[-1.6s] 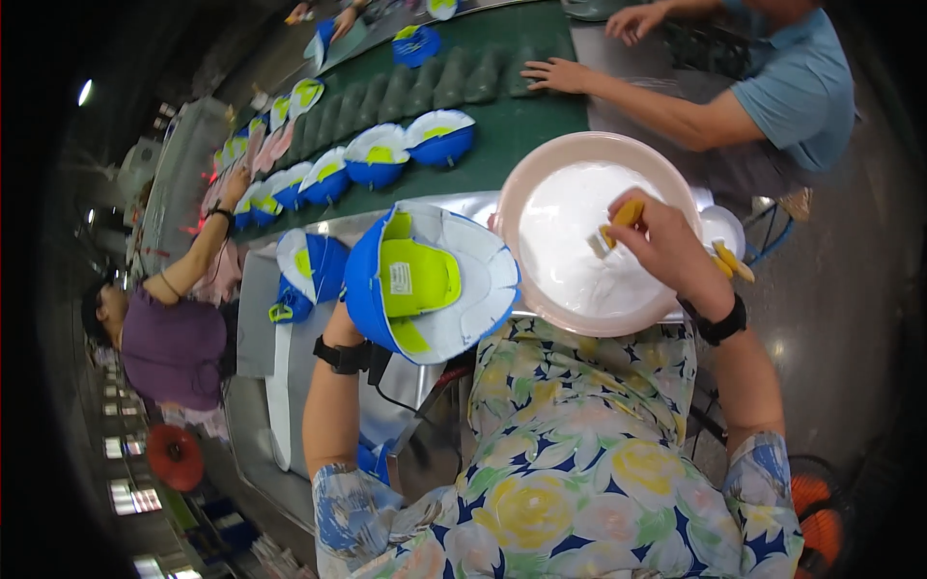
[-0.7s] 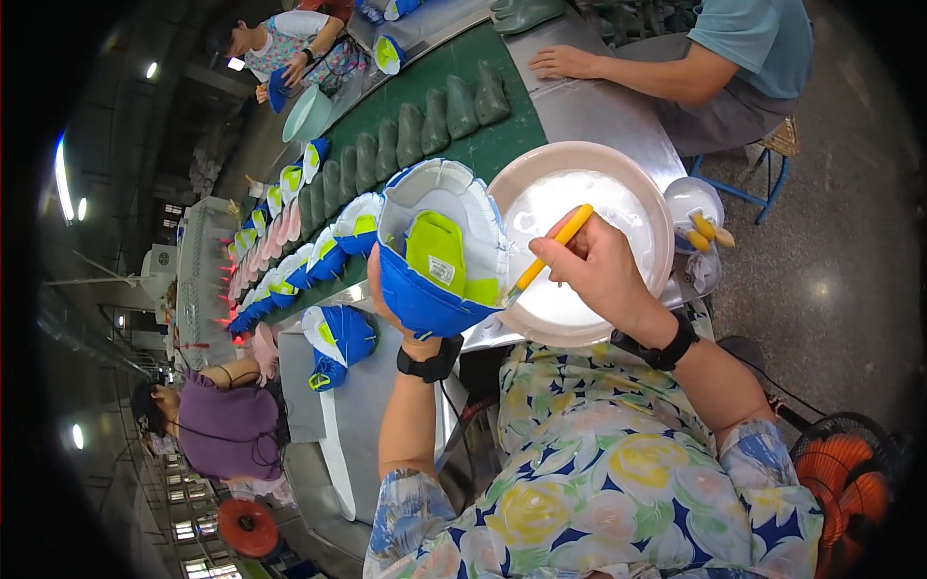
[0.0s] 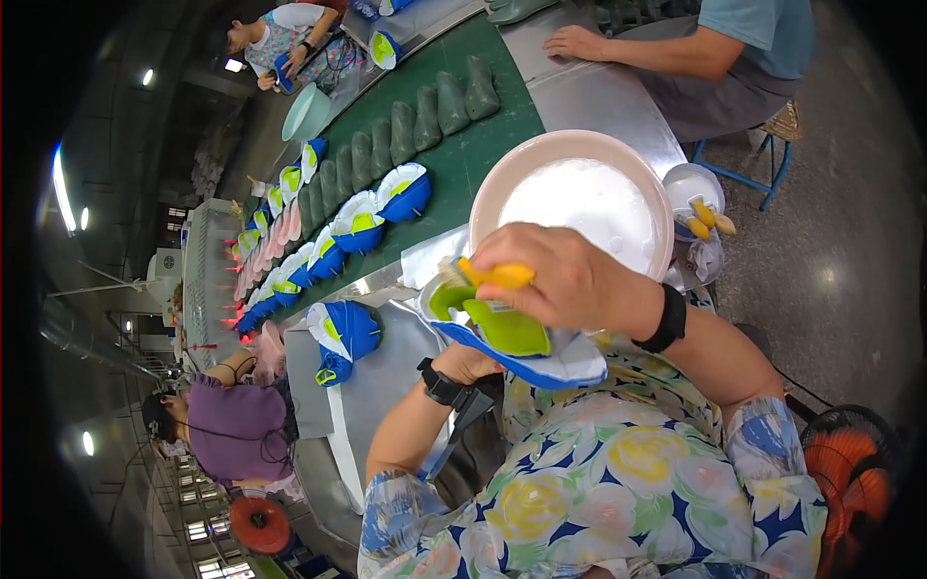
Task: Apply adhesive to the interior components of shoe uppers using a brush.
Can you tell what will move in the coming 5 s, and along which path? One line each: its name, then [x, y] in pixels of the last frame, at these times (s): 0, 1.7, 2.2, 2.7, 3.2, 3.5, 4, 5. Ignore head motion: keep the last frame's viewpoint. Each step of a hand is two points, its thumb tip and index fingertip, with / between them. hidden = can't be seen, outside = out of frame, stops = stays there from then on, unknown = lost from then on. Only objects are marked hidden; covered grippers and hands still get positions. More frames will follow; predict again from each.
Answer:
yellow-handled glue brush: [490, 275] [623, 205] [626, 229] [603, 245] [560, 239] [557, 246] [543, 258] [607, 181]
blue shoe upper with lime lining: [507, 333] [421, 200] [424, 184] stops
blue shoe upper with lime lining: [362, 330] [362, 330] [362, 330] [390, 330] [406, 341] [334, 351] [273, 345] [475, 235]
left hand: [455, 275]/[491, 259] [405, 220]/[405, 205] [380, 288]/[339, 277] [385, 373]/[387, 358] [411, 365]/[400, 340] [330, 363]/[311, 347] [288, 362]/[276, 350] [436, 225]/[420, 197]
right hand: [490, 301]/[483, 273] [628, 199]/[633, 183] [632, 211]/[635, 205] [606, 230]/[607, 222] [561, 238]/[565, 227] [550, 248]/[557, 234] [541, 270]/[546, 254] [597, 175]/[617, 169]

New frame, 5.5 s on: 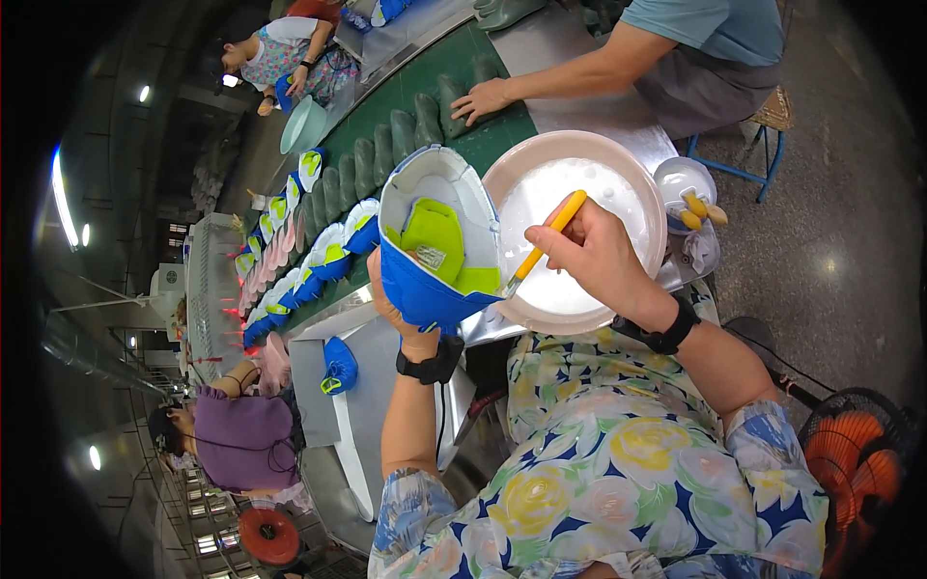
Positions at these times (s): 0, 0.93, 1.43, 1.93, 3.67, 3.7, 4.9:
yellow-handled glue brush: [545, 243] [540, 228] [534, 233] [528, 213] [583, 191] [577, 185] [582, 211]
blue shoe upper with lime lining: [439, 242] [500, 315] [488, 306] [487, 309] [447, 179] stops
blue shoe upper with lime lining: [336, 342] [336, 342] hidden hidden [436, 305] [445, 301] [455, 245]
left hand: [409, 261]/[392, 241] [483, 297]/[500, 281] [447, 261]/[465, 249] [437, 263]/[457, 252] [399, 294]/[389, 277] [407, 289]/[397, 272] [439, 244]/[415, 223]
right hand: [533, 233]/[550, 230] [535, 235]/[543, 213] [548, 249]/[541, 231] [521, 226]/[535, 205] [581, 197]/[585, 183] [575, 187]/[581, 175] [577, 212]/[585, 196]

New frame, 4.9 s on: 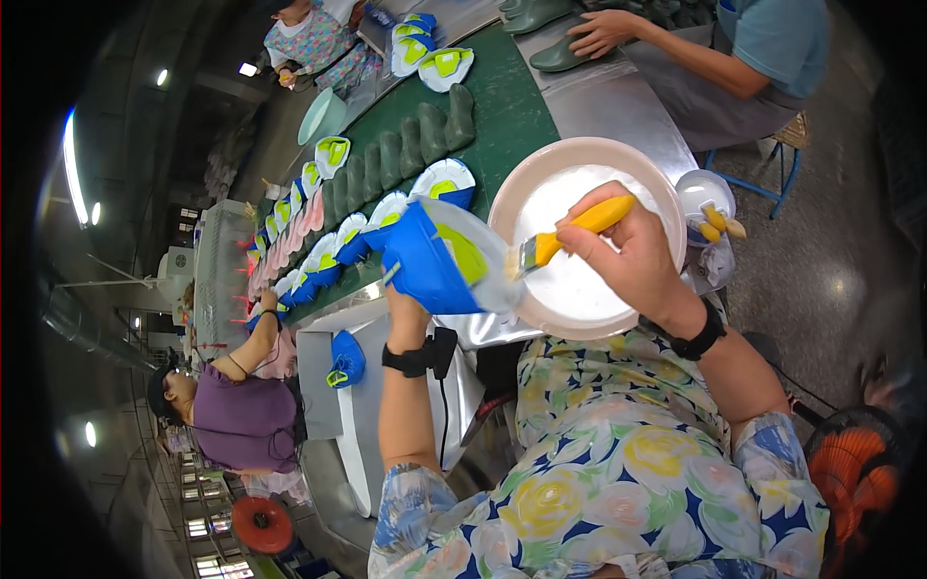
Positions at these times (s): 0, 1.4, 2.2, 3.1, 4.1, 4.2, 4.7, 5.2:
yellow-handled glue brush: [569, 236] [566, 289] [629, 239] [617, 243] [627, 268] [621, 266] [609, 235] [606, 218]
blue shoe upper with lime lining: [446, 259] [481, 305] [447, 208] [439, 191] stops
blue shoe upper with lime lining: hidden hidden hidden [473, 503] [416, 380] [411, 382] [307, 406] [444, 295]
left hand: [430, 258]/[407, 235] [421, 290]/[443, 261] [447, 221]/[449, 213] [390, 504]/[386, 515] [414, 399]/[397, 374] [434, 398]/[413, 373] [302, 417]/[292, 413] [397, 298]/[412, 271]
right hand: [563, 237]/[574, 220] [580, 311]/[568, 300] [633, 228]/[639, 216] [623, 210]/[620, 208] [636, 241]/[633, 234] [628, 241]/[625, 234] [604, 236]/[611, 222] [602, 232]/[602, 216]

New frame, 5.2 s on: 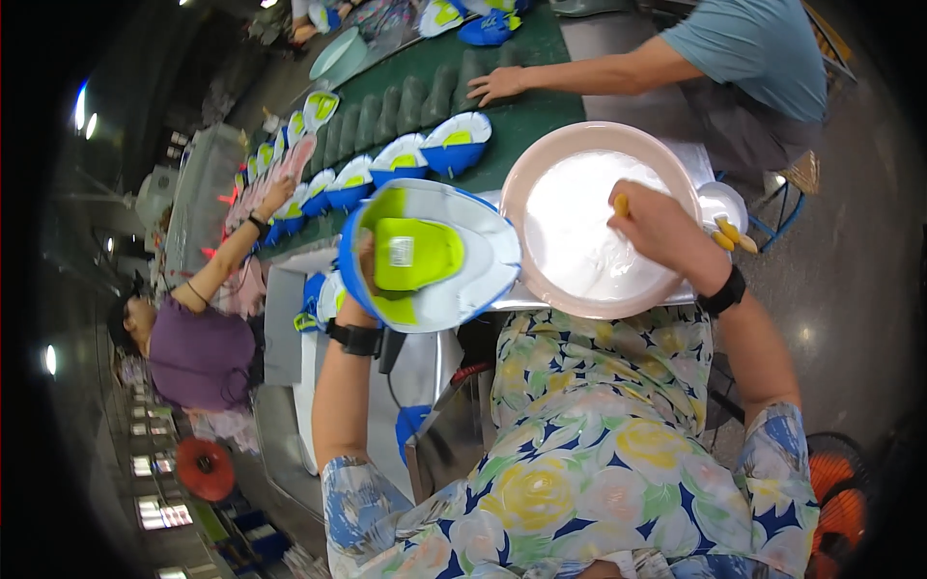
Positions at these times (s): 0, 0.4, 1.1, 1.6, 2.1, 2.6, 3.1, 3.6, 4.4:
yellow-handled glue brush: [621, 208] [626, 164] [582, 223] [557, 239] [584, 196] [566, 258] [595, 194] [639, 241] [610, 247]
blue shoe upper with lime lining: [430, 255] [491, 223] [464, 195] [518, 301] [500, 268] [480, 266] [471, 271] [476, 142] [483, 133]
blue shoe upper with lime lining: [356, 319] [356, 319] [356, 319] [356, 319] [356, 319] [356, 319] [356, 319] [356, 319] [342, 289]
left hand: [380, 250]/[400, 223] [406, 183]/[432, 158] [399, 191]/[413, 167] [515, 245]/[540, 225] [466, 250]/[484, 225] [441, 257]/[446, 232] [430, 268]/[429, 243] [460, 159]/[461, 149] [325, 295]/[330, 285]
right hand: [615, 221]/[618, 206] [617, 168]/[632, 158] [575, 210]/[587, 213] [549, 269]/[560, 229] [578, 191]/[596, 183] [577, 275]/[570, 266] [591, 189]/[611, 183] [642, 234]/[650, 222] [611, 244]/[615, 230]

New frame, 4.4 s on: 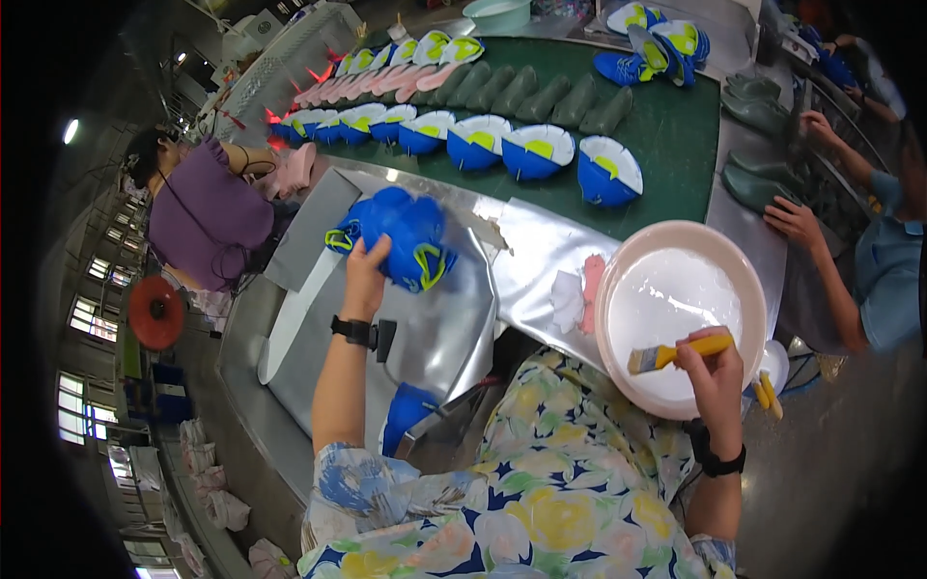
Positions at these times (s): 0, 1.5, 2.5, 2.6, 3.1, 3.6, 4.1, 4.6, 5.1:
yellow-handled glue brush: [679, 352] [719, 314] [711, 313] [703, 317] [743, 333] [715, 307] [716, 320] [672, 350] [700, 307]
blue shoe upper with lime lining: [404, 239] [459, 276] [701, 289] [706, 285] [701, 353] [693, 381] [688, 369] [659, 362] [647, 373]
left hand: [384, 234]/[391, 227] [402, 220]/[434, 209] [586, 216]/[622, 204] [593, 218]/[628, 208] [588, 236]/[623, 226] [599, 283]/[633, 272] [568, 269]/[607, 259] [564, 271]/[592, 250] [571, 281]/[585, 244]
right hand: [682, 351]/[690, 340] [716, 317]/[725, 308] [720, 302]/[717, 307] [713, 306]/[709, 311] [731, 343]/[753, 332] [707, 306]/[724, 301] [706, 339]/[719, 328] [677, 367]/[677, 356] [687, 322]/[714, 306]

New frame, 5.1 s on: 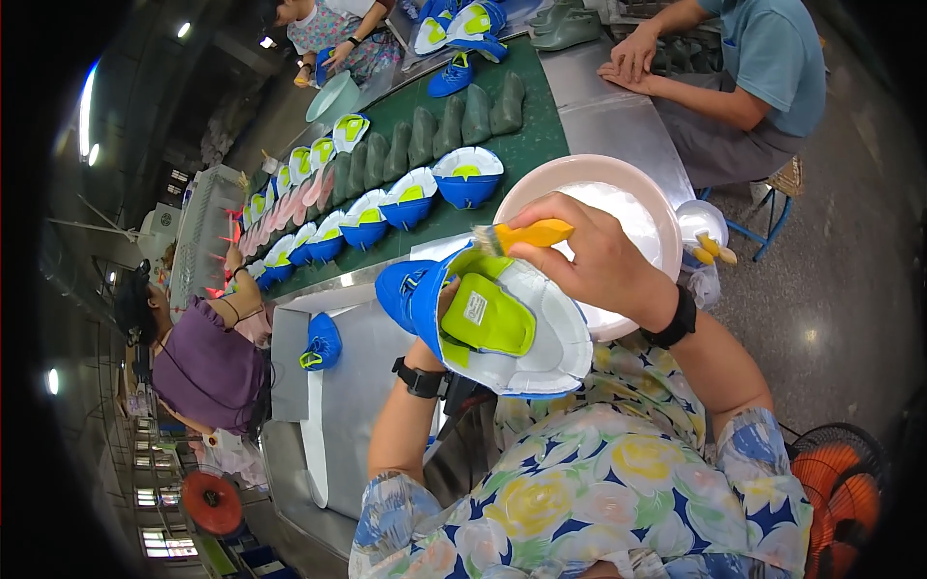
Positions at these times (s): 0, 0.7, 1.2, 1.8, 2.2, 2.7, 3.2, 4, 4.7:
yellow-handled glue brush: [521, 236] [564, 250] [596, 270] [588, 270] [587, 270] [564, 257] [579, 248] [565, 197] [580, 223]
blue shoe upper with lime lining: [501, 318] [434, 276] [345, 281] [358, 304] stops
blue shoe upper with lime lining: [400, 289] [400, 289] [400, 289] [400, 289] [377, 304] [403, 293] [367, 265] [486, 273] [486, 228]
left hand: [453, 284]/[454, 247] [433, 282]/[412, 251] [348, 290]/[341, 285] [371, 339]/[366, 336] [442, 315]/[435, 281] [441, 285]/[438, 258] [392, 274]/[380, 255] [433, 229]/[460, 216] [444, 230]/[463, 198]
right hand: [522, 256]/[532, 226] [563, 239]/[579, 235] [601, 253]/[607, 250] [590, 256]/[597, 250] [592, 253]/[598, 249] [562, 258]/[568, 242] [576, 252]/[587, 237] [568, 203]/[578, 186] [576, 209]/[588, 209]

